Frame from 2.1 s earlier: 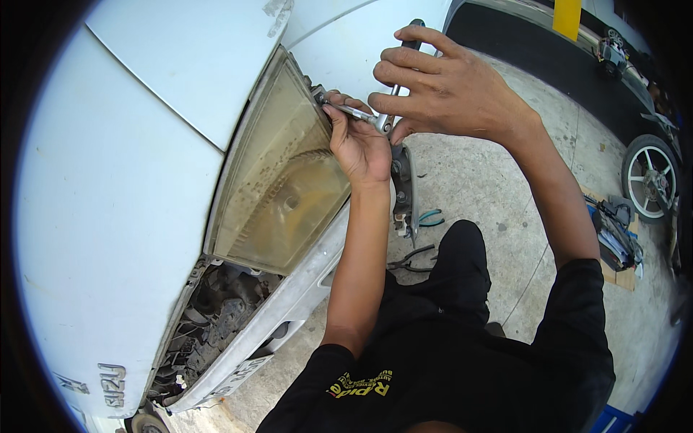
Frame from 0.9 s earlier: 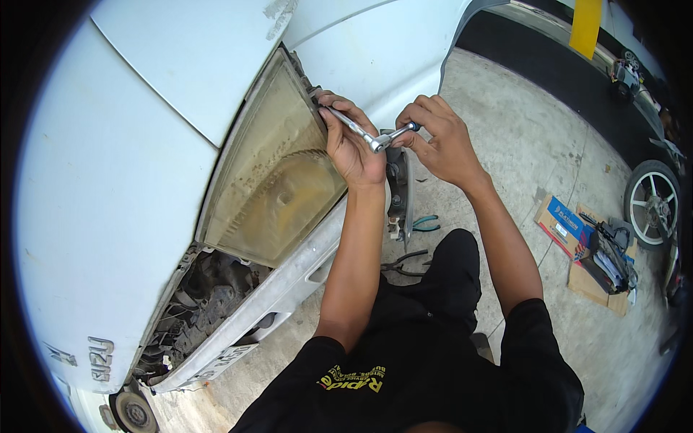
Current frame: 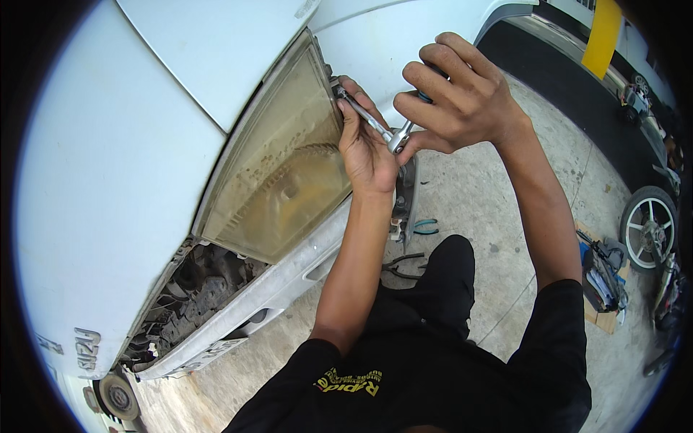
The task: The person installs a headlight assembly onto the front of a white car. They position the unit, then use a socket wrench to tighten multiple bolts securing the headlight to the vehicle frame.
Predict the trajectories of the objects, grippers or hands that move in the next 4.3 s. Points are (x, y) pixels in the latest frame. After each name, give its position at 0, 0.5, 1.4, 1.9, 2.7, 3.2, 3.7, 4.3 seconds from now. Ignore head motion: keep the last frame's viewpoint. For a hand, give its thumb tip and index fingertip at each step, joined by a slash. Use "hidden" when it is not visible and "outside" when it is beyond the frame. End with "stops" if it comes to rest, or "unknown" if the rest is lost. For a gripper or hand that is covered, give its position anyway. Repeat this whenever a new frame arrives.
ratchet socket wrench with blue-gray handle: (401, 136) (407, 122) (403, 137) (408, 132) (253, 314) (249, 318) (235, 316) (241, 317)
left hand: (340, 105)/(344, 84) (341, 101)/(350, 80) (340, 100)/(353, 83) (347, 96)/(364, 79) (198, 261)/(217, 243) (194, 254)/(221, 246) (187, 261)/(210, 254) (194, 286)/(209, 271)
right hand: (398, 149)/(423, 101) (397, 143)/(414, 105) (413, 115)/(424, 123) (411, 138)/(409, 116) (253, 334)/(249, 296) (245, 337)/(241, 300) (236, 333)/(234, 307) (257, 324)/(263, 300)

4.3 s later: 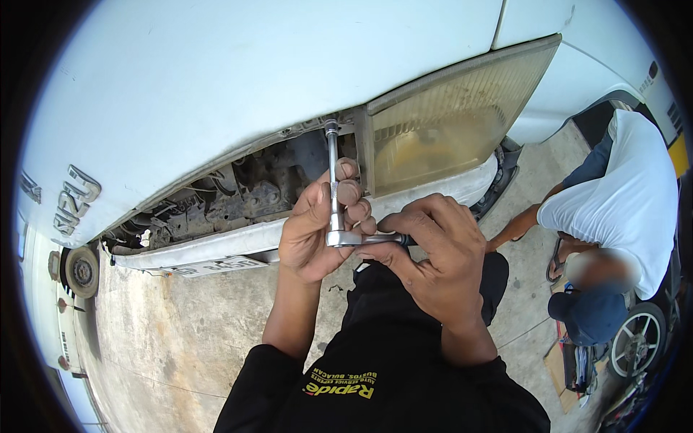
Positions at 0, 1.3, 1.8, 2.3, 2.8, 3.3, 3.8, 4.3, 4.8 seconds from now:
ratchet socket wrench with blue-gray handle: (352, 238) (374, 229) (367, 232) (368, 222) (380, 223) (382, 206) (378, 193) (286, 199) (378, 224)
left hand: (304, 173)/(338, 164) (313, 173)/(352, 173) (309, 172)/(345, 164) (304, 151)/(347, 169) (315, 158)/(356, 163) (313, 165)/(355, 161) (323, 166)/(354, 159) (323, 165)/(354, 159) (318, 171)/(349, 158)
right hand: (362, 254)/(392, 228) (411, 229)/(467, 182) (396, 244)/(440, 201) (428, 246)/(444, 215) (376, 229)/(372, 196) (360, 219)/(348, 209) (361, 204)/(357, 206) (331, 217)/(339, 207) (488, 197)/(446, 124)

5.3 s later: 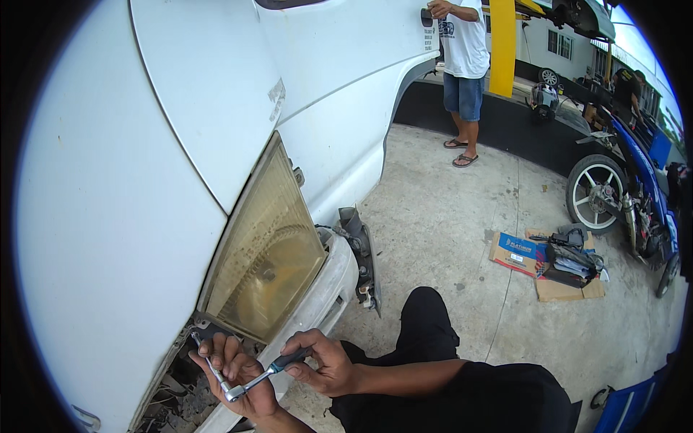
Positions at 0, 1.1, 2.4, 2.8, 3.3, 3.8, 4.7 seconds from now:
ratchet socket wrench with blue-gray handle: (245, 388) hidden (253, 380) (261, 379) (245, 379) (257, 382) (249, 389)
left hand: (189, 352)/(203, 351) (196, 352)/(211, 343) (197, 347)/(217, 365) (196, 344)/(219, 358) (197, 341)/(214, 358) (194, 342)/(213, 356) (188, 332)/(199, 325)
right hand: (282, 356)/(278, 335) (205, 403)/(182, 379) (269, 354)/(275, 337) (259, 363)/(274, 345) (240, 357)/(234, 348) (261, 378)/(277, 347) (246, 356)/(259, 357)

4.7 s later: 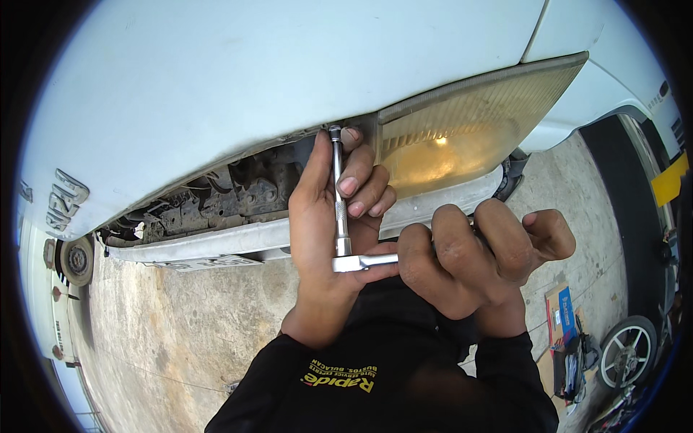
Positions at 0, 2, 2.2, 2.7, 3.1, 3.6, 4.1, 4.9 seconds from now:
ratchet socket wrench with blue-gray handle: (357, 262) (472, 191) (487, 181) (503, 195) (500, 192) (500, 168) (488, 179) (490, 176)
left hand: (315, 133)/(348, 135) (486, 162)/(491, 156) (474, 152)/(484, 153) (492, 175)/(495, 178) (485, 169)/(489, 177) (478, 166)/(484, 167) (483, 168)/(491, 171) (483, 166)/(492, 173)
right hand: (399, 222)/(418, 236) (486, 204)/(490, 188) (500, 196)/(502, 185) (518, 186)/(503, 185) (508, 187)/(503, 188) (503, 187)/(505, 188) (507, 187)/(509, 191) (506, 184)/(507, 185)

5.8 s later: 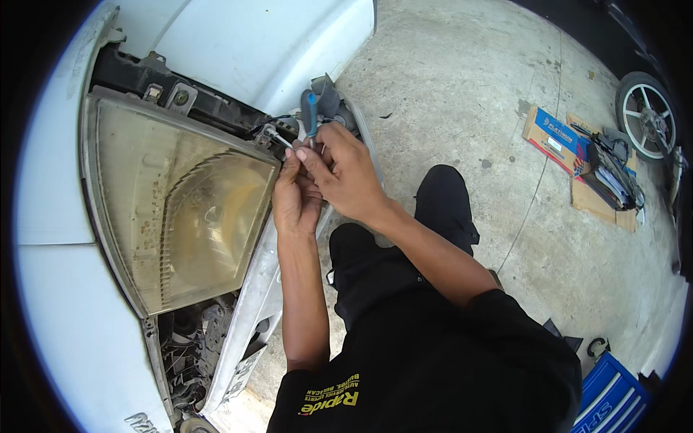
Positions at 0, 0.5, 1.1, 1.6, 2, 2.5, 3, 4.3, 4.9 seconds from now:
ratchet socket wrench with blue-gray handle: (310, 137) (255, 172) (318, 133) (288, 174) (293, 156) (330, 139) (276, 153) (328, 152) (331, 153)
left hand: (283, 153)/(299, 146) (274, 154)/(286, 142) (289, 154)/(305, 140) (297, 152)/(310, 148) (296, 151)/(310, 143) (293, 150)/(308, 141) (283, 149)/(303, 137) (302, 150)/(311, 143) (305, 145)/(315, 139)
right hand: (305, 153)/(313, 152) (284, 172)/(291, 161) (310, 134)/(317, 131) (293, 166)/(302, 160) (295, 155)/(304, 146) (323, 132)/(322, 136) (294, 161)/(301, 154) (320, 93)/(322, 98) (335, 100)/(331, 97)

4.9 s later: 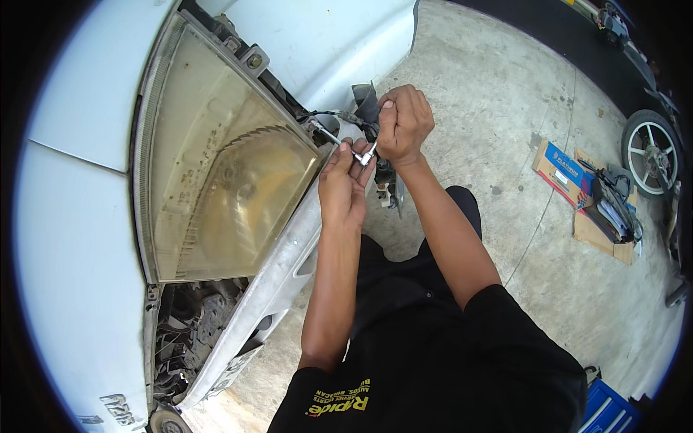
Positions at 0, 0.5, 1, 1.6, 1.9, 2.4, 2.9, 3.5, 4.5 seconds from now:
ratchet socket wrench with blue-gray handle: (368, 155) (369, 154) (370, 154) (377, 148) (380, 154) (390, 173) (493, 271) hidden (516, 281)
left hand: (343, 144)/(351, 141) (338, 138)/(350, 135) (343, 144)/(355, 132) (327, 139)/(337, 128) (326, 144)/(339, 132) (361, 167)/(371, 160) (246, 274)/(236, 252) (236, 282)/(237, 271) (263, 285)/(260, 278)
right hand: (382, 105)/(378, 101) (371, 160)/(373, 132) (371, 150)/(377, 141) (355, 150)/(352, 130) (350, 153)/(373, 134) (394, 190)/(393, 153) (491, 272)/(493, 279) (306, 189)/(266, 170) (401, 238)/(405, 224)

